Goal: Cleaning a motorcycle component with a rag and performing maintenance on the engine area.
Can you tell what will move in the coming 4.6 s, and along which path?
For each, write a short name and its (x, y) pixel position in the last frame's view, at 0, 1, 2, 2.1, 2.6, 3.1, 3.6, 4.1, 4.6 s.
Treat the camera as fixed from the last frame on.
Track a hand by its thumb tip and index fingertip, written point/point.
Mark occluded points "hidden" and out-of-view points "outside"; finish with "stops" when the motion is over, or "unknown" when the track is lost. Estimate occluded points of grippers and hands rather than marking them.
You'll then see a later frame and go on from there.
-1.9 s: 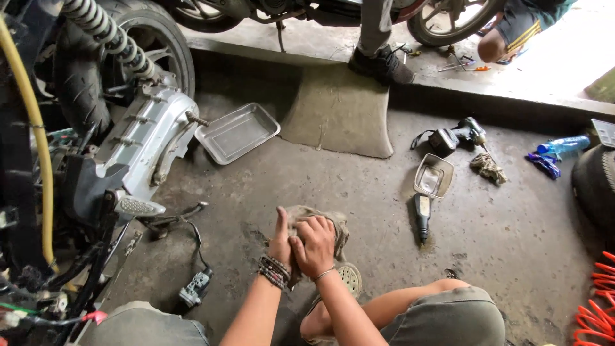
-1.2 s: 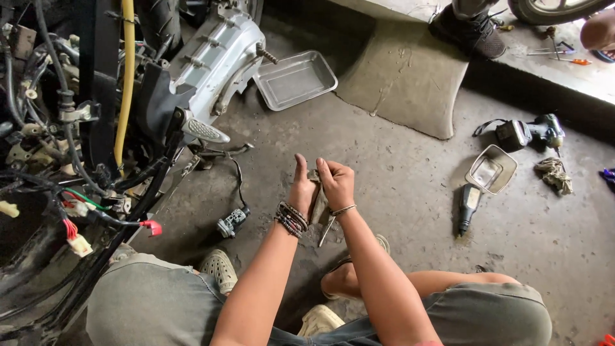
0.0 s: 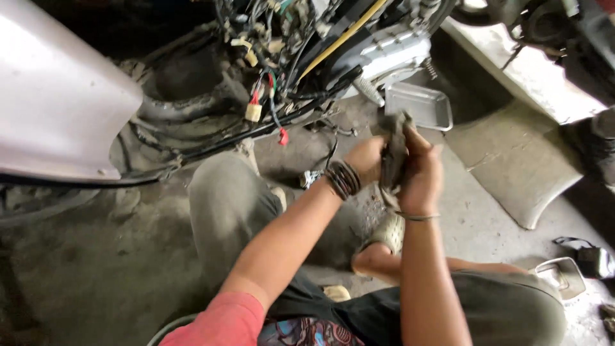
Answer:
dirty grey-brown rag: (393, 157) (360, 5) (343, 2) (349, 12) (318, 64) (325, 105) (307, 111) (363, 73) (372, 67)
left hand: (405, 149)/(407, 141) (304, 16)/(311, 19) (300, 8)/(310, 11) (300, 8)/(310, 10) (301, 4)/(313, 8) outside/(253, 2) (286, 39)/(291, 44) (296, 36)/(298, 37) (307, 39)/(310, 39)
right hand: (427, 151)/(411, 130) (351, 4)/(362, 5) (335, 28)/outside (335, 28)/(355, 2) (306, 81)/(331, 61) (342, 87)/(341, 88) (320, 127)/(316, 128) (348, 84)/(357, 85) (365, 77)/(369, 75)

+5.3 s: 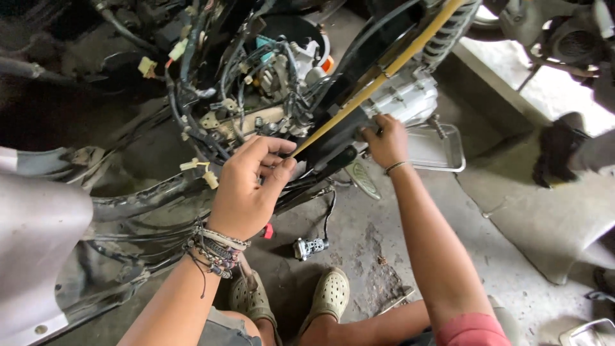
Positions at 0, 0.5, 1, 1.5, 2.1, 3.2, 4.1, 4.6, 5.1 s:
dirty grey-brown rag: (371, 126) (382, 222) (391, 257) (374, 258) (366, 260) (354, 243) (387, 171) (362, 209) (355, 244)
left hand: (290, 158)/(293, 149) (388, 177)/(382, 168) (401, 191)/(395, 171) (404, 183)/(402, 165) (396, 188)/(394, 172) (405, 194)/(398, 181) (379, 155)/(375, 149) (288, 165)/(287, 167) (213, 158)/(214, 157)
right hand: (365, 132)/(371, 126) (386, 222)/(388, 221) (401, 257)/(404, 250) (380, 249)/(381, 244) (385, 258)/(386, 255) (365, 242)/(371, 245) (367, 196)/(379, 195) (380, 186)/(381, 192) (359, 242)/(356, 228)

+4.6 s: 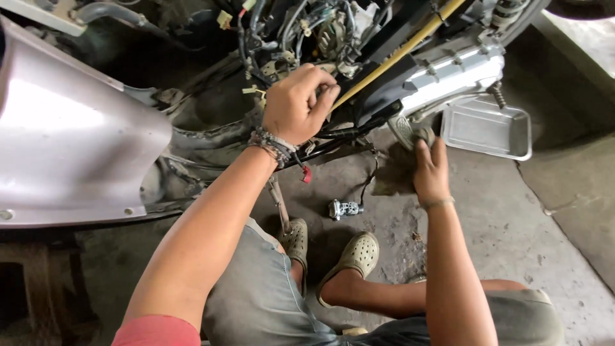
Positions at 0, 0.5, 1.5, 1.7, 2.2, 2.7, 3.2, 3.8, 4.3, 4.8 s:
dirty grey-brown rag: (402, 161) (389, 193) (325, 166) (291, 169) (224, 196) (223, 192) (248, 176) (240, 182) (239, 171) (243, 182)
left hand: (334, 82)/(334, 88) (273, 67)/(273, 73) (150, 185)/(139, 179) (192, 189)/(167, 173) (191, 229)/(180, 213) (177, 221)/(171, 209) (174, 225)/(168, 216) (176, 221)/(167, 210) (175, 216)/(166, 206) (186, 216)/(180, 203)
right hand: (423, 140)/(423, 148) (393, 190)/(393, 179) (323, 170)/(330, 178) (292, 186)/(285, 180) (231, 202)/(226, 192) (232, 187)/(232, 182) (259, 179)/(257, 173) (253, 179)/(244, 172) (252, 175)/(250, 174) (252, 180)/(253, 174)

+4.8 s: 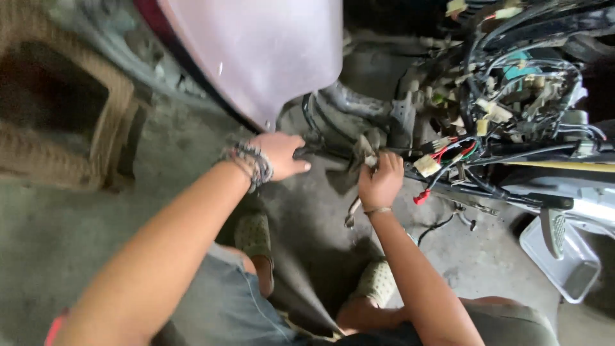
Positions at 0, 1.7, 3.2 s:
dirty grey-brown rag: (356, 163) (376, 143) outside
left hand: (310, 166)/(301, 147) (287, 161)/(285, 144) outside
right hand: (365, 168)/(369, 163) (389, 137)/(378, 124) outside

